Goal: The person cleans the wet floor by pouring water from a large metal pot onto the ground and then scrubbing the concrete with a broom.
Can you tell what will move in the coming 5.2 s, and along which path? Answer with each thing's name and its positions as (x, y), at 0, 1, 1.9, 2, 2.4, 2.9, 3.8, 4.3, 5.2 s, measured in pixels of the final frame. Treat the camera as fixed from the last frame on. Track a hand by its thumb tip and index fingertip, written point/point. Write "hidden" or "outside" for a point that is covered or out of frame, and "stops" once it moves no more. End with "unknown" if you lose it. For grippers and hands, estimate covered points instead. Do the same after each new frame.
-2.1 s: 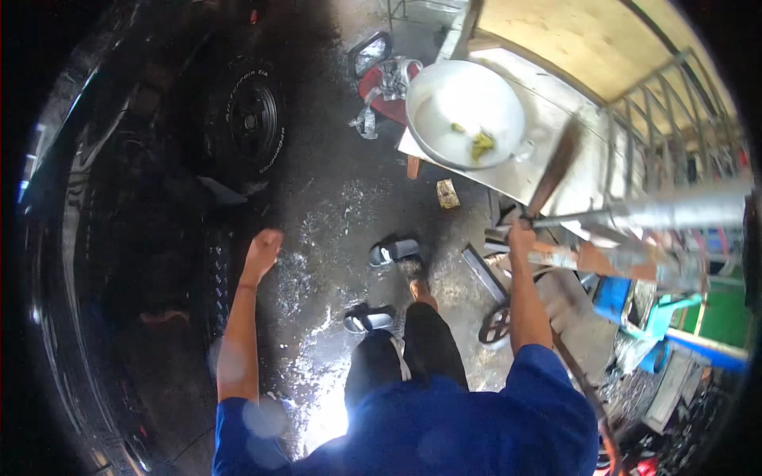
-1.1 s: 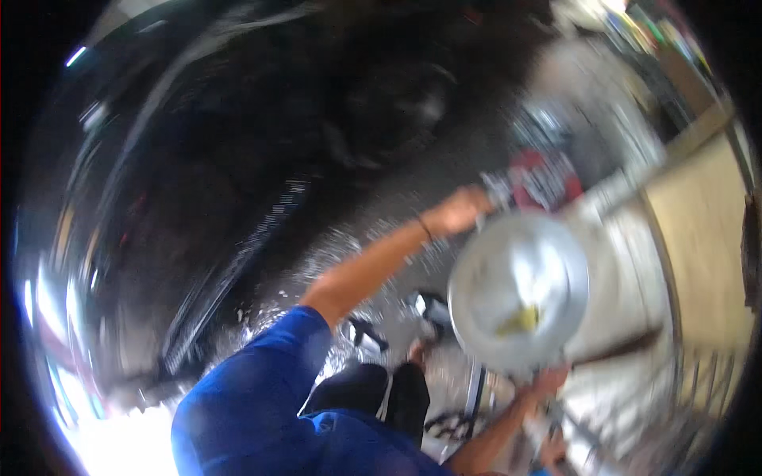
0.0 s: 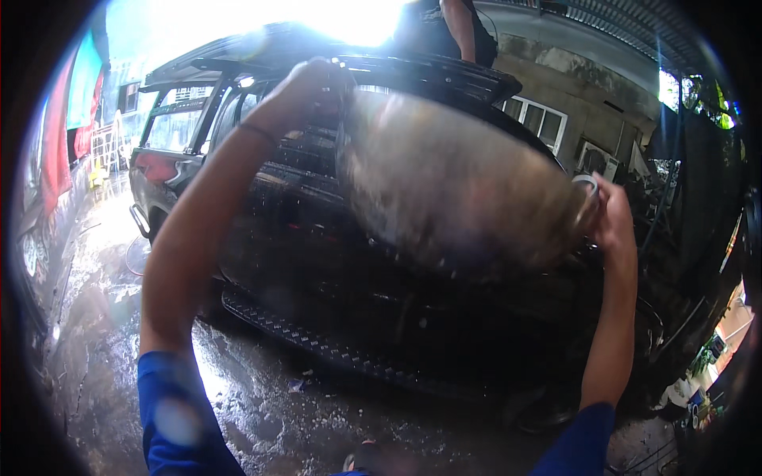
large two-handled metal pot: (458, 188) (420, 61) hidden hidden hidden hidden hidden hidden hidden
left hand: (345, 103)/(354, 94) (337, 45)/(339, 43) (331, 171)/(333, 169) (335, 203)/(338, 203) (344, 362)/(349, 364) (358, 430)/(354, 428) (465, 451)/(462, 451) outside (103, 407)/(105, 410)
right hand: (597, 177)/(590, 188) (494, 44)/(498, 48) (477, 94)/(482, 98) (468, 175)/(470, 180) outside outside outside outside (215, 366)/(221, 370)

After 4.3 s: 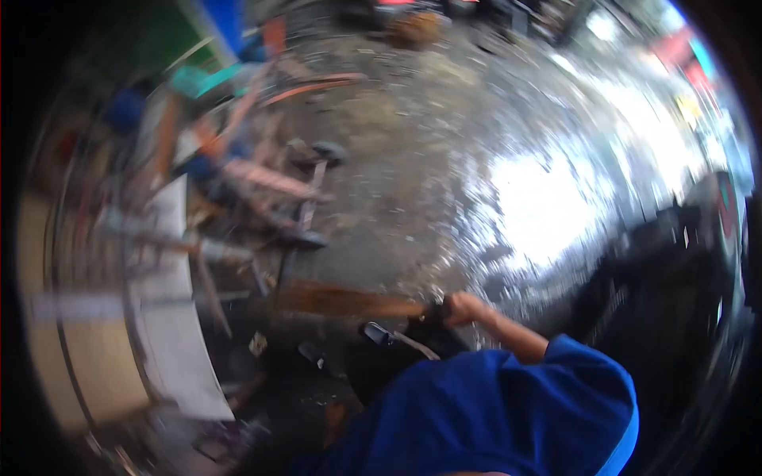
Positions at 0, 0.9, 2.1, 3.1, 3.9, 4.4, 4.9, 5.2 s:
brown stick broom: (363, 303) hidden hidden hidden (699, 172) (701, 180) (710, 191) (699, 186)
left hand: (340, 395)/(337, 395) (552, 122)/(549, 123) (642, 82)/(640, 82) unknown
right hand: (448, 326)/(453, 315) (585, 279)/(581, 283) (643, 178)/(642, 180) (677, 161)/(676, 161) (697, 171)/(697, 170) (701, 180)/(701, 179) (705, 180)/(705, 180) (697, 174)/(697, 173)

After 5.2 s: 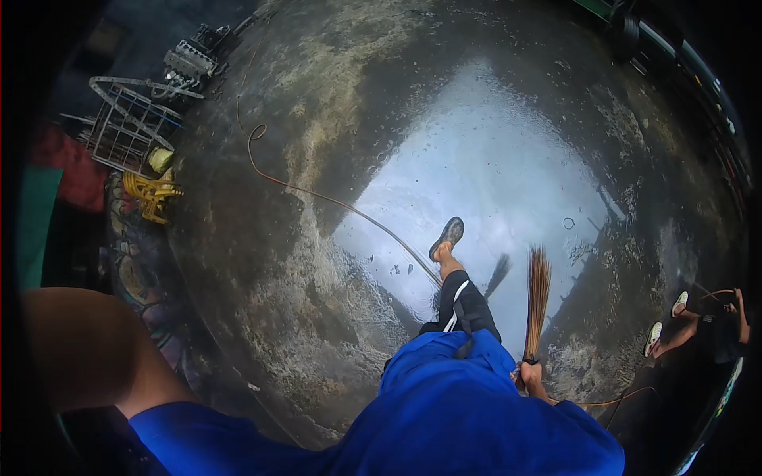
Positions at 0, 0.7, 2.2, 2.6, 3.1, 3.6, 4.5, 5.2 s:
brown stick broom: (536, 313) (517, 173) (474, 37) (524, 59) (518, 64) (487, 8) outside (457, 26)
right hand: (524, 364)/(523, 367) (465, 204)/(468, 208) (461, 44)/(461, 47) (495, 59)/(503, 64) (494, 59)/(492, 58) (471, 11)/(475, 15) (456, 0)/(458, 3) (444, 23)/(441, 24)

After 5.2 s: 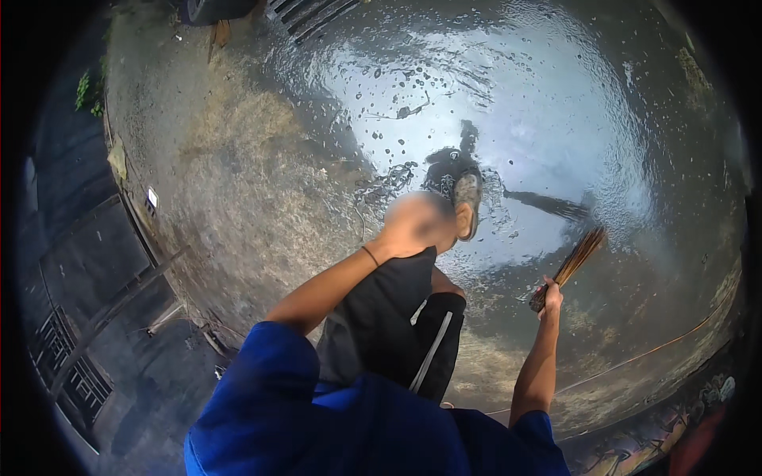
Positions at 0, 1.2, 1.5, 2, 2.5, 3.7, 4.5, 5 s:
brown stick broom: (569, 268) (416, 114) (430, 81) (415, 78) (346, 56) (460, 198) (370, 113) (527, 324)
left hand: (433, 237)/(434, 221) (282, 207)/(287, 195) (279, 196)/(284, 184) (279, 194)/(285, 184) (282, 182)/(283, 175) (272, 187)/(276, 176) (280, 202)/(283, 195) (381, 223)/(386, 211)
right hand: (546, 280)/(545, 285) (374, 159)/(385, 153) (391, 110)/(391, 114) (380, 124)/(391, 120) (334, 93)/(343, 91) (411, 200)/(418, 202) (343, 196)/(359, 188) (479, 330)/(476, 332)

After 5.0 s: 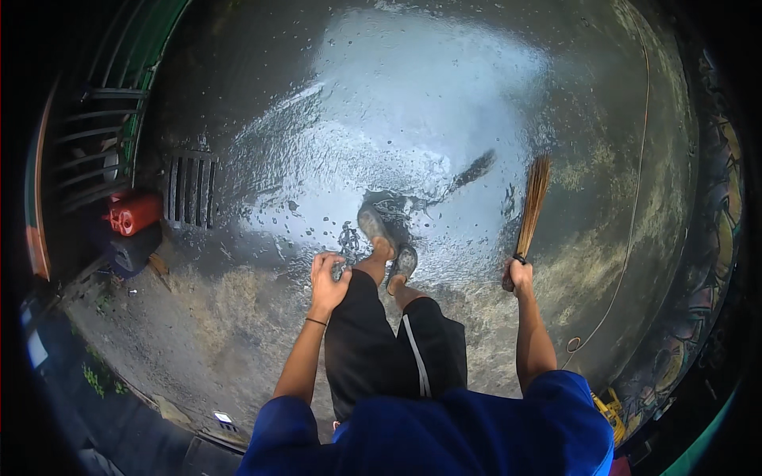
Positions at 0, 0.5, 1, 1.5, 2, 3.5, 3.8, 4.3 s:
brown stick broom: (530, 220) (551, 153) (426, 117) (426, 99) (501, 28) (515, 39) (532, 29) (544, 25)
left hand: (345, 271)/(340, 261) (427, 231)/(417, 217) (434, 234)/(422, 222) (425, 203)/(416, 196) (435, 181)/(424, 176) (511, 105)/(502, 98) (511, 97)/(503, 90) (508, 99)/(497, 94)
right hand: (506, 264)/(505, 268) (542, 189)/(544, 190) (435, 148)/(437, 147) (477, 146)/(474, 135) (501, 49)/(502, 52) (542, 68)/(539, 68) (535, 51)/(537, 53) (560, 49)/(559, 49)

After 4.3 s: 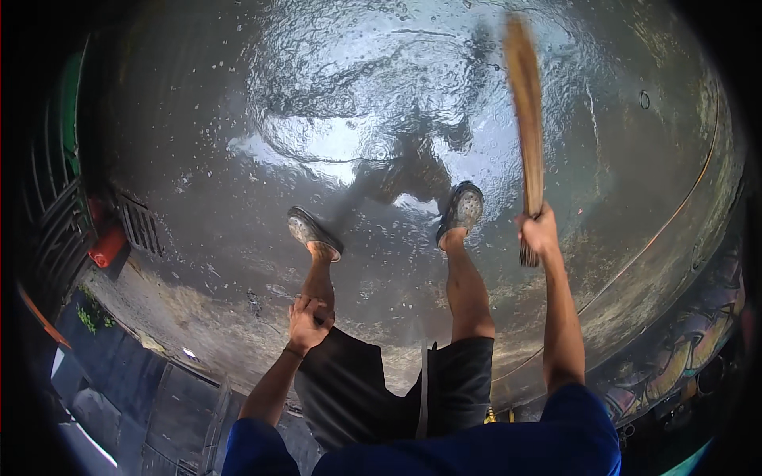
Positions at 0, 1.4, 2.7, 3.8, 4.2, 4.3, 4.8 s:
brown stick broom: (530, 140) (333, 148) (562, 82) (319, 108) (406, 81) (517, 89) (398, 113)
left hand: (331, 318)/(323, 307) (321, 315)/(314, 305) (323, 309)/(314, 300) (309, 315)/(300, 307) (318, 313)/(312, 307) (315, 313)/(309, 307) (329, 308)/(322, 302)
right hand: (517, 211)/(521, 204) (381, 208)/(386, 196) (541, 127)/(542, 129) (336, 164)/(340, 162) (438, 181)/(445, 166) (513, 167)/(520, 160) (414, 169)/(424, 159)

